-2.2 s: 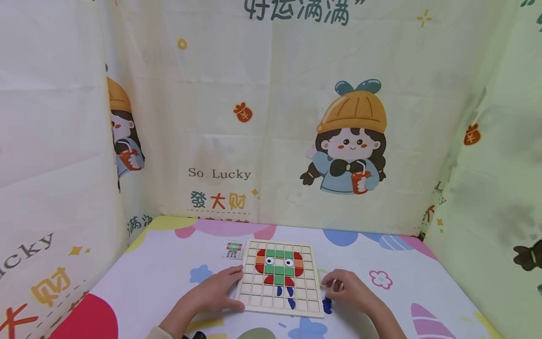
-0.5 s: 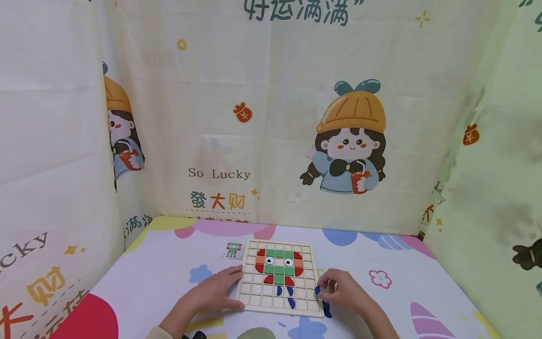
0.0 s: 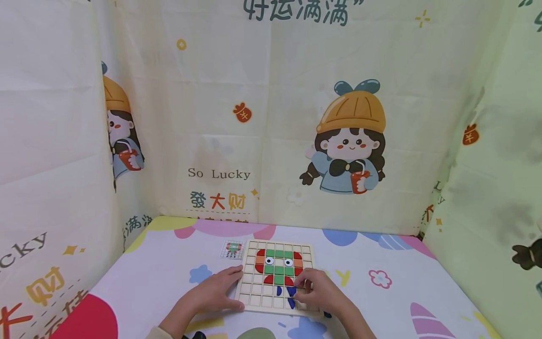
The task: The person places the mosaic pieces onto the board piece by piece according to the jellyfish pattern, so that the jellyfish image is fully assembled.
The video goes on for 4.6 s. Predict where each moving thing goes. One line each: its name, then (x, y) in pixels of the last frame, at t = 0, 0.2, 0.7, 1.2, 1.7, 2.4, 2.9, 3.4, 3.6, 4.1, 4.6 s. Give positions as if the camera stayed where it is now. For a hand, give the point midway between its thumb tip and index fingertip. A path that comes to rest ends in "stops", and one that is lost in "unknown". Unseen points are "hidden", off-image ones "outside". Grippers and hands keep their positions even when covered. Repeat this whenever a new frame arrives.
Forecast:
blue leaf-shaped mosaic piece: (293, 290) (283, 291) (271, 289) stops
right hand: (294, 296) (283, 296) (269, 294) (265, 296) (264, 292) (305, 283) (324, 300) (326, 309) (326, 307) (326, 304) (326, 303)

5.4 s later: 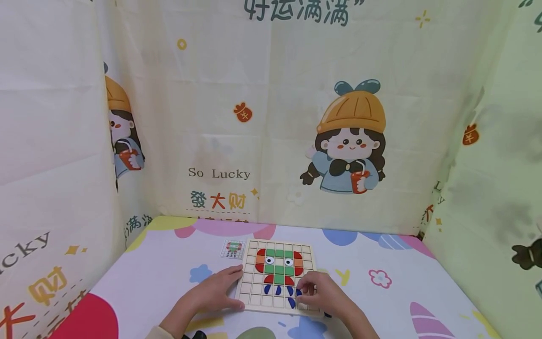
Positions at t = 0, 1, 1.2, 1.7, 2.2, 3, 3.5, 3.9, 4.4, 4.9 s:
blue leaf-shaped mosaic piece: (299, 293) (281, 298) (281, 298) (278, 300) stops
right hand: (296, 299) (278, 306) (278, 307) (279, 307) (275, 301) (276, 305) (276, 307) (277, 307) (276, 296) (277, 296)

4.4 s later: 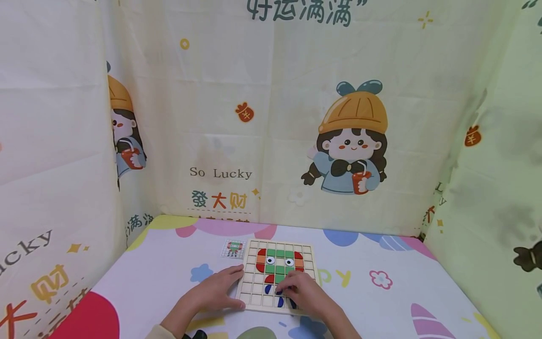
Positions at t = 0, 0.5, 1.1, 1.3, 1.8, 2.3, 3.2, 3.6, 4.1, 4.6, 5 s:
blue leaf-shaped mosaic piece: hidden hidden (328, 313) (328, 313) (327, 311) (327, 311) (309, 297) (285, 295) (270, 299) stops
right hand: (277, 296) (278, 296) (306, 295) (319, 305) (329, 315) (329, 317) (310, 303) (284, 301) (267, 305) stops

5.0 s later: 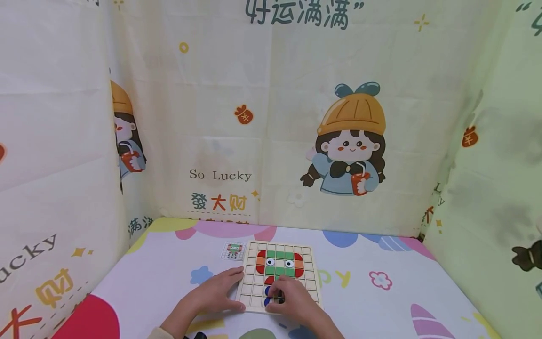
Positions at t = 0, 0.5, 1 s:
right hand: (265, 308) (262, 307) (280, 288)

